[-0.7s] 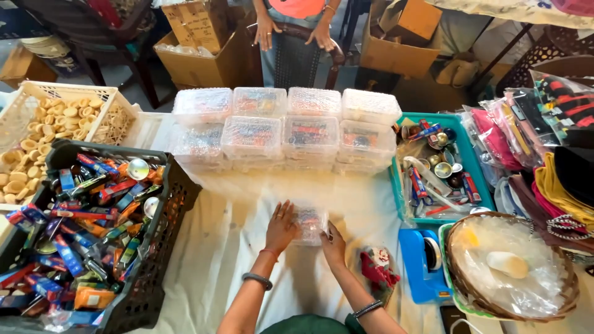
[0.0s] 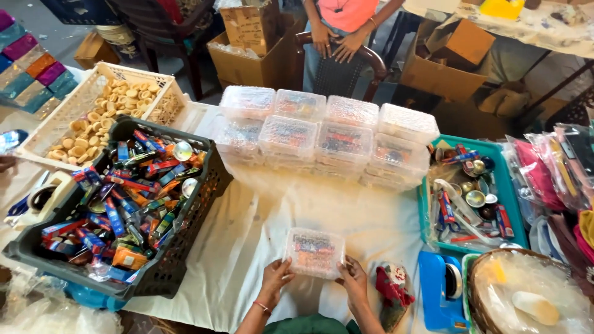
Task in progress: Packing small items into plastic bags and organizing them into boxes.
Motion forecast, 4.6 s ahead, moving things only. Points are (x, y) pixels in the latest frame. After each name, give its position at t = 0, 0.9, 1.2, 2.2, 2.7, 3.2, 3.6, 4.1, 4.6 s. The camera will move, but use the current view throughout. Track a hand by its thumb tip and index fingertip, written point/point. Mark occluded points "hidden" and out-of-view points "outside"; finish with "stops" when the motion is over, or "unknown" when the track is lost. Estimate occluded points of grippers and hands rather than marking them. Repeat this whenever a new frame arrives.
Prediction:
clear plastic lidded box filled with small items: (315, 253) (232, 128) (230, 128) (340, 136) (349, 139) (346, 135) stops
left hand: (290, 259)/(293, 262) (218, 144)/(213, 143) (213, 142)/(210, 142) (314, 134)/(315, 140) (326, 144)/(318, 141) (343, 163)/(339, 139) (337, 175)/(327, 147) (301, 250)/(294, 226) (281, 263)/(272, 241)
right hand: (340, 264)/(343, 256) (343, 256)/(343, 252) (343, 257)/(344, 252) (342, 257)/(343, 251) (340, 256)/(341, 251) (339, 255)/(340, 251) (343, 260)/(345, 251) (329, 257)/(347, 237) (374, 272)/(391, 258)

